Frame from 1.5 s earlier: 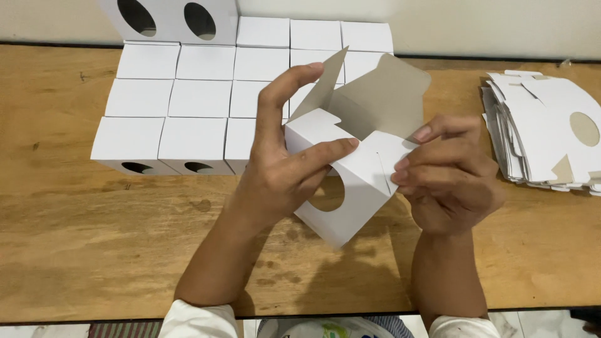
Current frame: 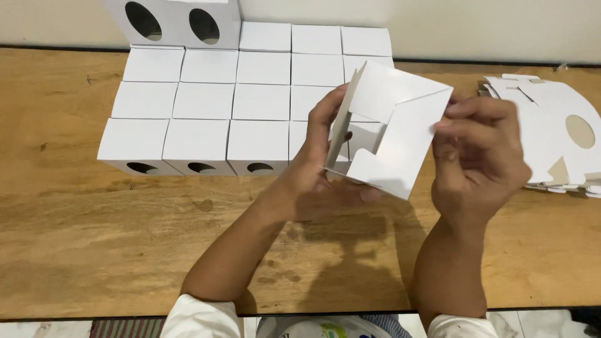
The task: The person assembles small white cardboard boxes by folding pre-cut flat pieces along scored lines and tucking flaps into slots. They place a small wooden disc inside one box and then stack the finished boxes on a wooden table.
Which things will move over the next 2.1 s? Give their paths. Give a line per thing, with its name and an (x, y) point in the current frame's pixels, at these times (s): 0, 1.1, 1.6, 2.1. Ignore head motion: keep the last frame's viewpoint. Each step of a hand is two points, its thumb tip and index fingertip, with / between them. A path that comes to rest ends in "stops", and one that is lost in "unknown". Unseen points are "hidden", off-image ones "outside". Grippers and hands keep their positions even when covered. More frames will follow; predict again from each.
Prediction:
white cardboard box with oval window: (387, 131) (360, 123) (359, 117) (363, 126)
left hand: (377, 194)/(349, 86) (372, 197)/(319, 102) (379, 196)/(335, 117) (367, 210)/(329, 89)
right hand: (446, 126)/(441, 128) (395, 183)/(379, 144) (395, 175)/(363, 152) (430, 159)/(419, 157)

